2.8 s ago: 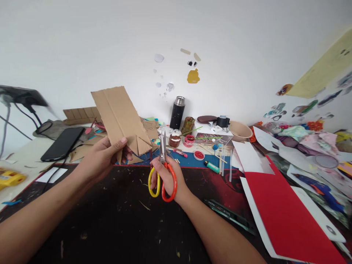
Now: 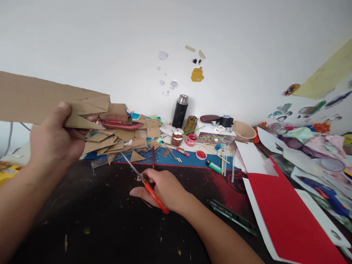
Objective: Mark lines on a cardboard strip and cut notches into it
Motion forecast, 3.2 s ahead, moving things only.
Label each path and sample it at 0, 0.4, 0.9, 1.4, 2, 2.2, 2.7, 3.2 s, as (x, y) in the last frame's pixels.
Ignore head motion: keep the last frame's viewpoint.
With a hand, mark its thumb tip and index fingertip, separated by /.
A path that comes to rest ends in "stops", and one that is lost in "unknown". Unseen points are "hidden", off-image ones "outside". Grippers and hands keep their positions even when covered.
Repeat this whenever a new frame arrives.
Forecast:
notched brown cardboard strip: (49, 101) (74, 106) (111, 124) (122, 130) (121, 131) (116, 129) (126, 134) (126, 134)
scissors with red and yellow handles: (146, 184) (130, 197) (125, 205) stops
left hand: (79, 105)/(66, 100) (114, 120)/(111, 117) (130, 136)/(131, 135) (140, 145)/(140, 143) (137, 146)/(140, 145) (139, 146)/(140, 143) (141, 150)/(143, 149) (141, 150)/(143, 151)
right hand: (127, 192)/(139, 183) (125, 215)/(129, 191) (150, 142)/(149, 152) (153, 151)/(156, 159) (152, 151)/(154, 159) (153, 151)/(155, 159) (149, 156)/(152, 163) (150, 155)/(152, 164)

